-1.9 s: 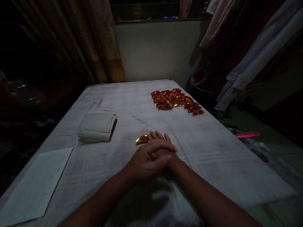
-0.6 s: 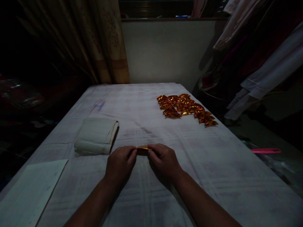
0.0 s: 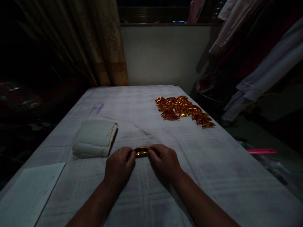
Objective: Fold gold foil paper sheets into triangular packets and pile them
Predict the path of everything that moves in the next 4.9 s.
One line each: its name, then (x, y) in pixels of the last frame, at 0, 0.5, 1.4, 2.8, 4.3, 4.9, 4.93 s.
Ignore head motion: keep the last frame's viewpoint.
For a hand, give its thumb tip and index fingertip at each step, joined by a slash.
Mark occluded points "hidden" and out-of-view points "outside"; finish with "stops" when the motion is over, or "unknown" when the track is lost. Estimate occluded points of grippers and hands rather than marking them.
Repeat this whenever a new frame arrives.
left hand: (133, 151)/(133, 154) (134, 149)/(133, 153) (135, 151)/(134, 156) (131, 157)/(137, 152) (135, 151)/(138, 154) (131, 149)/(134, 154) (131, 149)/(134, 154)

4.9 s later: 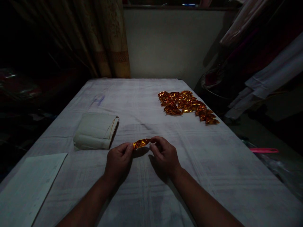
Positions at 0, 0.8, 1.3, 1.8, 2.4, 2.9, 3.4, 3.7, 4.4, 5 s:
folded gold foil packet: (141, 144) (145, 146) (197, 127) (215, 126) (214, 127) (214, 128) (217, 129) stops
gold foil paper sheet: hidden hidden hidden hidden hidden hidden hidden hidden (103, 137) (143, 164)
left hand: (132, 144)/(135, 148) (137, 146)/(138, 142) (136, 146)/(137, 142) (136, 146)/(137, 144) (135, 147)/(137, 144) (136, 147)/(138, 144) (127, 148)/(131, 141) (103, 136)/(95, 127) (93, 136)/(97, 130) (139, 159)/(143, 157)
right hand: (152, 144)/(150, 140) (154, 143)/(151, 145) (208, 130)/(206, 127) (227, 130)/(225, 127) (225, 131)/(221, 128) (219, 132)/(213, 128) (173, 134)/(167, 132) (165, 139)/(159, 138) (166, 140)/(160, 139) (161, 149)/(154, 140)

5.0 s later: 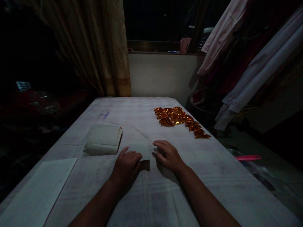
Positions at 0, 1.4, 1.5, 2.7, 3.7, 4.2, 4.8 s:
gold foil paper sheet: (143, 165) (142, 158) (143, 160) (145, 158) stops
left hand: (139, 161)/(143, 160) (139, 159)/(137, 148) (139, 157)/(137, 150) (138, 152)/(135, 159) (136, 154)/(135, 157) (137, 157)/(141, 155) (137, 157)/(141, 154)
right hand: (158, 153)/(152, 145) (149, 156)/(147, 152) (151, 157)/(148, 154) (152, 151)/(152, 154) (152, 151)/(152, 154) (151, 153)/(150, 152) (149, 165)/(149, 165)

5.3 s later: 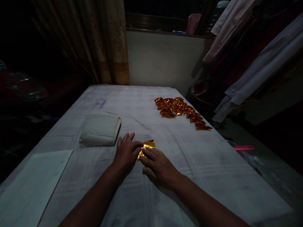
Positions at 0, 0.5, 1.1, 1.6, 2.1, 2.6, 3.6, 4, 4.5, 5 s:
gold foil paper sheet: (146, 149) (148, 149) (148, 149) (147, 134) (145, 132) (145, 134) (143, 138) stops
left hand: (138, 148)/(141, 146) (138, 148)/(141, 146) (140, 149)/(142, 146) (145, 140)/(146, 135) (146, 148)/(147, 139) (143, 150)/(144, 142) (140, 145)/(141, 144) (140, 143)/(139, 146) (136, 140)/(134, 144) (136, 140)/(133, 144)
right hand: (143, 169)/(138, 158) (140, 179)/(136, 164) (153, 171)/(152, 158) (148, 154)/(149, 144) (147, 146)/(147, 137) (153, 144)/(153, 140) (150, 147)/(148, 145) (151, 144)/(149, 143) (152, 138)/(152, 141) (152, 138)/(153, 141)

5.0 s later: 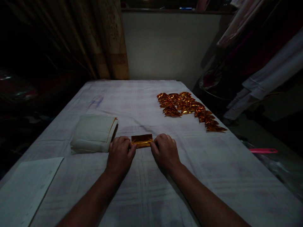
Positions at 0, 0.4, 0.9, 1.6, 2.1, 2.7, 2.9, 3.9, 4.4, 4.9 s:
left hand: (134, 145)/(131, 149) (133, 145)/(131, 150) (133, 145)/(132, 149) (134, 144)/(132, 150) (133, 145)/(131, 149) (145, 156)/(149, 146) (141, 156)/(145, 146) (132, 159)/(137, 148) (132, 159)/(138, 150) (134, 161)/(140, 152)
right hand: (153, 142)/(154, 145) (152, 141)/(154, 145) (152, 142)/(153, 145) (152, 143)/(153, 146) (153, 144)/(153, 142) (153, 144)/(152, 145) (153, 143)/(152, 144) (137, 160)/(139, 144) (145, 155)/(150, 141) (143, 159)/(146, 143)

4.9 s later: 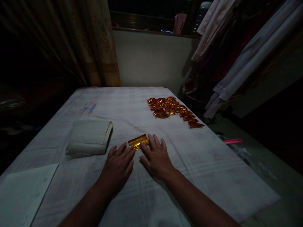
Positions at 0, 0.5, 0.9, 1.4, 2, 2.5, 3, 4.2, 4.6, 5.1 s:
gold foil paper sheet: (138, 143) (138, 143) (139, 144) (139, 145) (139, 146) (140, 145) (140, 152) (136, 155) (140, 148) (143, 143)
left hand: (131, 159)/(136, 151) (131, 159)/(136, 151) (130, 159)/(136, 152) (130, 158)/(135, 152) (130, 158)/(134, 152) (129, 157)/(133, 148) (130, 153)/(126, 141) (131, 145)/(129, 134) (140, 137)/(145, 129) (144, 150)/(143, 148)
right hand: (139, 157)/(141, 143) (144, 152)/(146, 140) (150, 145)/(150, 136) (149, 144)/(146, 140) (149, 145)/(146, 142) (150, 146)/(147, 142) (148, 148)/(147, 140) (148, 142)/(146, 137) (156, 144)/(149, 137) (154, 146)/(148, 142)

